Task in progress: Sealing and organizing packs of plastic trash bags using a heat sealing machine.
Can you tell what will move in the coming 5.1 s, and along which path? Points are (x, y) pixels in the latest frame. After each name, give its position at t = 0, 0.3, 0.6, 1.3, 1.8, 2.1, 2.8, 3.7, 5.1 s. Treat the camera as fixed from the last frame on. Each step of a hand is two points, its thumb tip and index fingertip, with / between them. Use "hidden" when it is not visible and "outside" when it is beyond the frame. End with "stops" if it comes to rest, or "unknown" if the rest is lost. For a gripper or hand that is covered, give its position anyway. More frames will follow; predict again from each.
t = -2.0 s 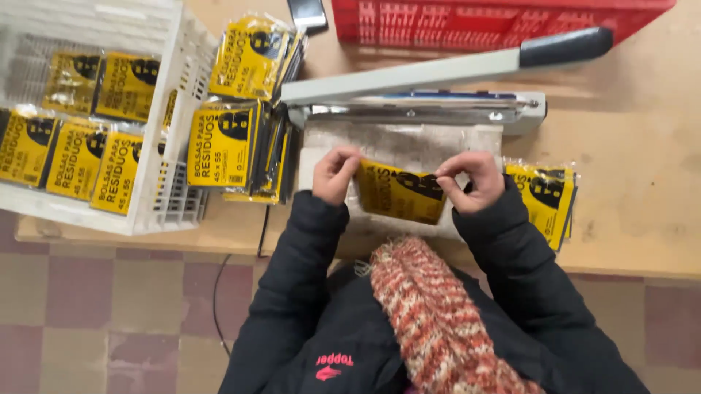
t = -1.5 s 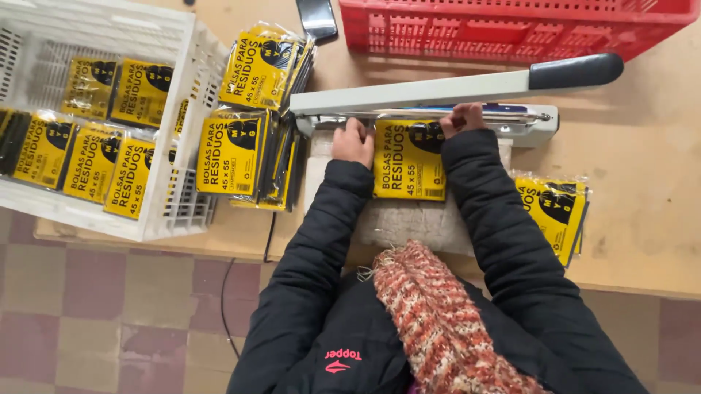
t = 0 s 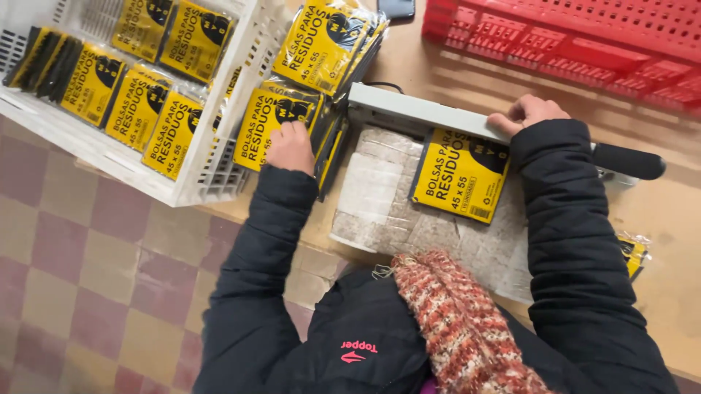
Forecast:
grey heat sealer lever with black handle: (504, 130) (511, 130) (517, 123) (517, 125) (577, 108) (577, 108) (577, 108) (514, 116) (498, 125)
yellow trash bag pack: (461, 174) (461, 174) (461, 174) (461, 174) (480, 164) (515, 183) (617, 253) stops
yellow trash bag pack: (274, 129) (354, 155) (394, 190) (403, 189) (399, 191) (402, 189) (437, 187) (440, 170) (452, 171)
yellow trash bag pack: hidden (294, 125) (294, 125) (294, 125) (294, 125) (294, 125) (294, 125) (294, 125) (356, 107)
left hand: (298, 137)/(297, 135) (363, 178)/(366, 170) (421, 189)/(409, 173) (391, 169)/(371, 157) (374, 163)/(374, 158) (380, 160)/(381, 153) (402, 147)/(406, 148) (405, 130)/(399, 127) (357, 141)/(360, 102)
right hand: (493, 118)/(517, 114) (490, 126)/(515, 122) (491, 120)/(515, 116) (501, 113)/(523, 108) (503, 165)/(524, 157) (526, 190)/(540, 184) (482, 175)/(488, 154) (481, 96)/(515, 97) (480, 117)/(503, 116)

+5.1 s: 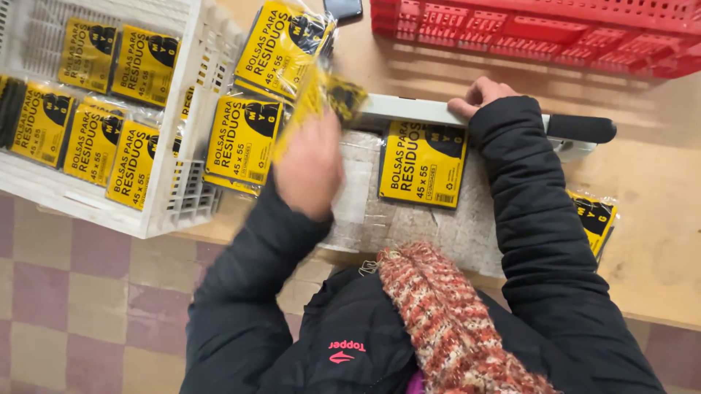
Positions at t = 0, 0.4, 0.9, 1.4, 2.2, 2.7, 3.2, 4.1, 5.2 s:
grey heat sealer lever with black handle: (466, 114) (462, 114) (479, 116) (466, 103) (466, 103) (466, 103) (434, 120) (434, 118) (479, 113)
yellow trash bag pack: (423, 163) (423, 163) (423, 163) (467, 166) (554, 235) stops
yellow trash bag pack: (321, 112) (368, 190) (368, 188) (373, 202) (406, 172) (406, 165) (414, 167) (414, 167) (427, 159)
yellow trash bag pack: (243, 138) (243, 138) (243, 138) (243, 138) (243, 138) (243, 138) (243, 138) (350, 187) (382, 196)
left hand: (329, 144)/(326, 106) (382, 188)/(366, 170) (358, 166)/(346, 151) (341, 170)/(343, 168) (370, 141)/(364, 134) (377, 130)/(364, 132) (351, 142)/(343, 146) (378, 212)/(378, 207) (365, 146)/(350, 136)
right hand: (451, 105)/(474, 101) (456, 102)/(476, 99) (493, 113)/(497, 110) (484, 166)/(508, 149) (445, 127)/(448, 129) (431, 124)/(445, 123) (432, 110)/(452, 102) (429, 112)/(448, 106) (444, 158)/(467, 146)

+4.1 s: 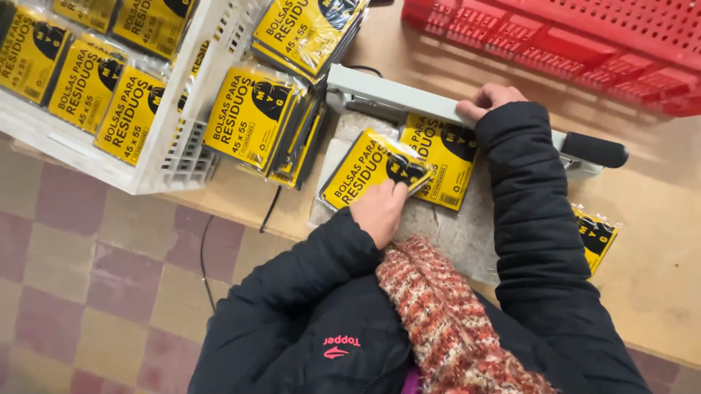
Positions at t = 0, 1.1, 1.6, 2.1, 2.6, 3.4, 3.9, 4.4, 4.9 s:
grey heat sealer lever with black handle: (475, 114) (530, 115) (530, 115) (530, 115) (530, 115) (479, 122) (483, 127) (497, 129) (502, 127)
yellow trash bag pack: (442, 160) (446, 155) (549, 225) (602, 245) stops
yellow trash bag pack: (372, 175) (396, 189) (372, 182) (426, 209) (425, 168) (428, 166) (446, 171) stops
yellow trash bag pack: (249, 116) (249, 116) (249, 116) (249, 116) (249, 116) (249, 116) (245, 126) (279, 125) (391, 196)
left hand: (397, 204)/(398, 199) (383, 133)/(369, 121) (349, 118)/(341, 116) (395, 163)/(380, 151) (388, 120)/(380, 119) (390, 122)/(381, 126) (282, 146)/(263, 127) (295, 154)/(292, 154) (394, 185)/(377, 155)
right hand: (460, 106)/(478, 104) (460, 156)/(484, 147) (565, 220)/(582, 214) (462, 185)/(460, 180) (471, 125)/(475, 126) (456, 107)/(480, 106) (464, 114)/(486, 111) (466, 113)/(487, 111) (471, 107)/(491, 105)

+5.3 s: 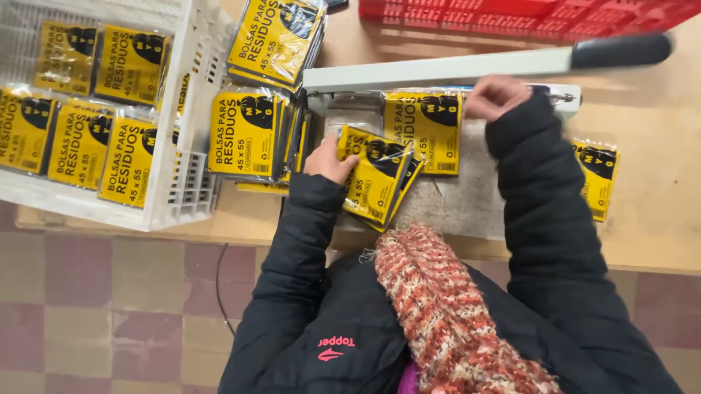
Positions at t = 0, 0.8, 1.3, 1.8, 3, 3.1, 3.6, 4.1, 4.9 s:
grey heat sealer lever with black handle: (486, 66) (486, 66) (486, 66) (486, 66) (440, 73) (441, 71) (451, 68) (459, 79) (457, 53)
yellow trash bag pack: (424, 131) (437, 125) (574, 169) stops
yellow trash bag pack: (370, 173) (366, 180) (398, 171) (406, 135) (413, 124) (413, 124) (413, 124) (413, 124) (442, 130)
yellow trash bag pack: (392, 197) (398, 186) (375, 202) (375, 202) (374, 185) (374, 186) (361, 195) (359, 197) (364, 191)
left hand: (356, 158)/(341, 141) (352, 165)/(340, 149) (366, 156)/(362, 136) (370, 98)/(366, 95) (364, 170)/(337, 146) (363, 170)/(338, 151) (337, 168)/(332, 159) (337, 170)/(332, 161) (341, 166)/(340, 161)
right hand: (467, 102)/(471, 103) (440, 137)/(450, 118) (495, 166)/(517, 130) (439, 93)/(444, 96) (431, 76)/(450, 68) (431, 76)/(450, 67) (435, 77)/(454, 68) (452, 77)/(470, 70) (467, 127)/(477, 99)

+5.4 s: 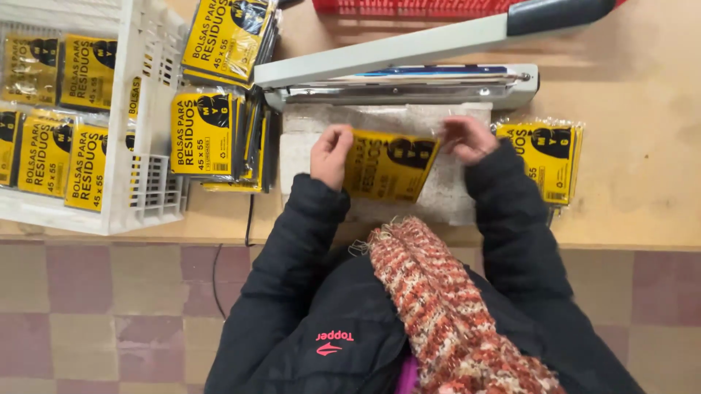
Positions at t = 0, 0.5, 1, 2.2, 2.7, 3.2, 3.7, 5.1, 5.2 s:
grey heat sealer lever with black handle: (434, 41) (434, 41) (419, 80) (446, 79) (445, 81) (441, 67) (441, 67) (421, 85) (420, 87)
yellow trash bag pack: (391, 166) (386, 141) (406, 136) (406, 136) (406, 136) (403, 133) (535, 171) (548, 160) (548, 160)
yellow trash bag pack: (203, 134) (203, 134) (203, 134) (245, 119) (358, 179) (354, 185) (340, 188) (392, 136) (395, 136)
left hand: (349, 136)/(353, 135) (349, 113)/(337, 115) (335, 124)/(324, 127) (269, 162)/(266, 144) (351, 172)/(326, 144) (333, 153)/(314, 147) (315, 138)/(310, 140) (351, 115)/(344, 113) (342, 121)/(335, 120)
right hand: (455, 148)/(446, 123) (415, 103)/(427, 105) (415, 82)/(436, 74) (423, 79)/(445, 71) (444, 65)/(452, 57) (428, 128)/(442, 116) (520, 165)/(538, 153) (412, 77)/(433, 70) (414, 81)/(435, 74)

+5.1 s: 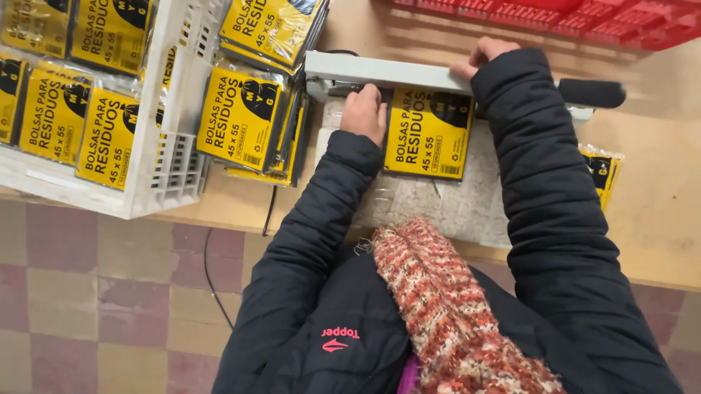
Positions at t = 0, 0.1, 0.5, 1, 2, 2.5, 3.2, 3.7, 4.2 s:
grey heat sealer lever with black handle: (464, 80) (463, 82) (476, 81) (467, 77) (515, 55) stops
yellow trash bag pack: (428, 132) (432, 133) (432, 133) (432, 133) (430, 124) (465, 122) (581, 181) stops
yellow trash bag pack: (239, 118) (239, 118) (249, 110) (265, 121) (261, 114) (250, 103) (261, 115) (413, 160) (425, 137)
left hand: (384, 104)/(378, 101) (374, 109)/(368, 108) (252, 118)/(219, 107) (252, 116)/(222, 109) (255, 103)/(220, 101) (237, 101)/(218, 108) (239, 107)/(228, 101) (375, 123)/(376, 118) (385, 105)/(372, 100)
right hand: (453, 69)/(476, 64) (455, 74)/(478, 68) (463, 75)/(486, 67) (456, 73)/(480, 65) (449, 129)/(461, 110) (511, 115)/(546, 104) (428, 155)/(441, 134) (450, 128)/(447, 120) (467, 90)/(473, 96)

